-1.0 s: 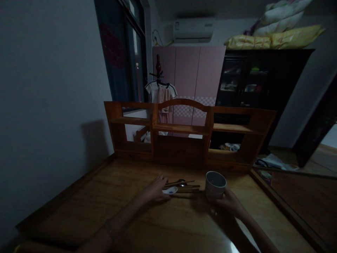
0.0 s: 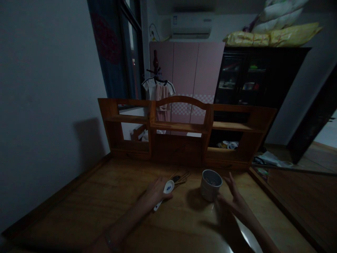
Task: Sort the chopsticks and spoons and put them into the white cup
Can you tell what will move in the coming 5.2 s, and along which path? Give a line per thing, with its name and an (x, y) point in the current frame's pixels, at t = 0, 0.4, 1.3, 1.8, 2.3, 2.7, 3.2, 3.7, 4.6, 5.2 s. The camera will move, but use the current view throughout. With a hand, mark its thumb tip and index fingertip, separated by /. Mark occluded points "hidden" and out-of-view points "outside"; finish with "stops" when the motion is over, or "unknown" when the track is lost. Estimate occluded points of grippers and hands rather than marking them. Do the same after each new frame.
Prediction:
white ceramic spoon: (166, 190) (167, 190) (180, 179) (186, 193) (183, 192) (183, 180) stops
metal spoon: (173, 180) (171, 182) (166, 188) (168, 186) (168, 186) (167, 183) (166, 184) (167, 182) (165, 188) (165, 188)
wooden chopstick: hidden hidden hidden hidden hidden hidden (153, 195) (157, 174) (147, 189) (149, 191)
left hand: (172, 196)/(167, 184) (167, 183)/(163, 181) (166, 186)/(163, 187) (166, 187)/(162, 189) (168, 191)/(162, 188) (164, 188)/(161, 188) (162, 183)/(160, 186) (165, 189)/(164, 190) (156, 175)/(156, 175) (155, 182)/(156, 179)
right hand: (219, 195)/(227, 175) (198, 195)/(190, 185) (182, 187)/(182, 190) (185, 191)/(187, 200) (187, 190)/(191, 202) (169, 207)/(165, 201) (178, 196)/(171, 190) stops

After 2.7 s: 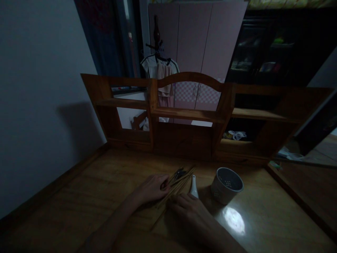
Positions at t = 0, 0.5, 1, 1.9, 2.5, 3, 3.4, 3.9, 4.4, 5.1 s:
wooden chopstick: hidden (156, 195) (161, 171) (149, 188) (152, 189) (158, 187) (158, 189) (161, 181) (152, 156) (161, 157)
wooden chopstick: hidden hidden hidden hidden hidden (157, 185) (156, 188) (159, 181) (152, 160) (158, 158)
left hand: (168, 187)/(166, 187) (166, 182)/(165, 184) (170, 190)/(169, 190) (159, 171)/(159, 171) (158, 179)/(159, 176) (164, 182)/(166, 177) (168, 184)/(163, 185) (161, 188)/(158, 187) (158, 160)/(158, 162) (164, 168)/(164, 168)
right hand: (176, 212)/(170, 205) (186, 198)/(178, 190) (187, 199)/(177, 189) (189, 201)/(176, 190) (188, 200)/(175, 191) (187, 201)/(175, 190) (186, 201)/(174, 189) (187, 200)/(174, 190) (189, 202)/(175, 192) (183, 186)/(176, 177)

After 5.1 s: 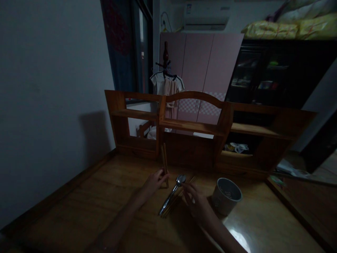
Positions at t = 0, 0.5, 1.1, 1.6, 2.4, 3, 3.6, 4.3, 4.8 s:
wooden chopstick: (166, 164) (170, 168) (173, 166) (171, 182) (163, 193) stops
wooden chopstick: (164, 165) (164, 175) (162, 175) (164, 195) (165, 195) (168, 224) stops
left hand: (169, 175)/(168, 176) (170, 178)/(173, 176) (171, 181)/(173, 181) (173, 182)/(176, 178) (169, 191)/(168, 174) (165, 180)/(167, 179) (170, 182)/(169, 179) (177, 200)/(176, 197) (180, 200)/(182, 199)
right hand: (186, 193)/(180, 185) (168, 168)/(170, 170) (171, 168)/(172, 169) (178, 172)/(177, 175) (191, 197)/(185, 194) (189, 201)/(185, 204) (186, 207)/(175, 202) (188, 206)/(178, 205) (192, 199)/(185, 200)

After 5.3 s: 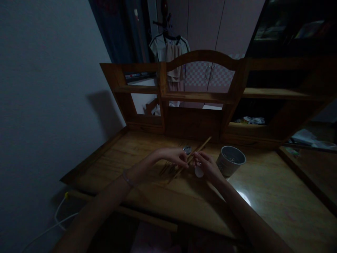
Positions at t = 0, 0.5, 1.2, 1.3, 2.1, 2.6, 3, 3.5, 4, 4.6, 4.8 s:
wooden chopstick: (166, 169) (169, 161) (180, 153) (189, 152) (192, 155) (192, 156) (193, 155) (196, 155) (282, 123) (247, 139) (243, 139)
wooden chopstick: (191, 159) (194, 166) (193, 164) (195, 158) (195, 153) (195, 156) (195, 155) (199, 155) (282, 124) (249, 141) (244, 140)
left hand: (187, 166)/(183, 166) (173, 157)/(173, 151) (182, 157)/(179, 157) (189, 160)/(188, 157) (192, 163)/(193, 160) (191, 166)/(194, 164) (193, 168)/(195, 164) (196, 167)/(196, 166) (208, 152)/(212, 151) (202, 157)/(203, 163) (203, 158)/(204, 166)
right hand: (197, 153)/(194, 156) (196, 156)/(197, 162) (196, 155)/(194, 158) (197, 154)/(195, 156) (196, 157)/(193, 158) (194, 162)/(194, 162) (194, 162)/(195, 162) (196, 159)/(196, 160) (285, 116)/(279, 120) (242, 140)/(246, 147) (237, 144)/(242, 150)

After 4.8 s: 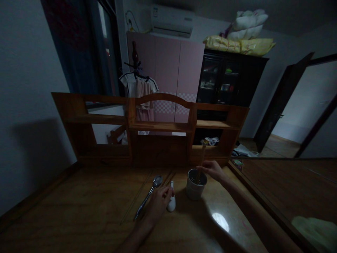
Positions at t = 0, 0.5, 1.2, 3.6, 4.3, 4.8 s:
wooden chopstick: (202, 162) (198, 164) (198, 164) (195, 164) stops
wooden chopstick: (203, 162) (200, 164) (200, 164) (196, 164) stops
wooden chopstick: (167, 179) (167, 179) (167, 179) (167, 179) (167, 179) (157, 192)
wooden chopstick: (171, 179) (171, 179) (171, 179) (171, 179) (171, 179) (158, 195)
left hand: (173, 188)/(175, 196) (173, 189)/(175, 197) (173, 189)/(175, 197) (167, 180)/(167, 186) (158, 191)/(156, 190) (160, 194)/(156, 193)
right hand: (199, 167)/(204, 171) (197, 167)/(200, 170) (198, 164)/(198, 166) (186, 236)/(178, 236) (161, 203)/(164, 213) (169, 196)/(163, 192)

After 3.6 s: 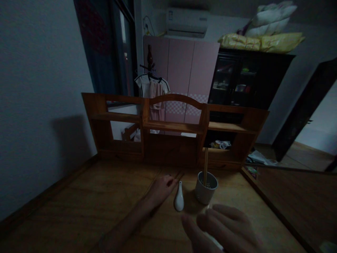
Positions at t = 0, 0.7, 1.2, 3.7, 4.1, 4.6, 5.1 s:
wooden chopstick: (176, 178) (176, 178) (166, 190) (164, 193) (165, 186) stops
wooden chopstick: (179, 179) (179, 179) (167, 193) (167, 195) stops
left hand: (176, 180)/(176, 185) (167, 189)/(165, 187) (168, 192)/(165, 191) (167, 189)/(164, 193) (166, 187)/(166, 189) (167, 185)/(167, 188) (166, 188)/(164, 192)
right hand: (196, 236)/(188, 235) (170, 202)/(172, 211) (177, 195)/(172, 191) unknown

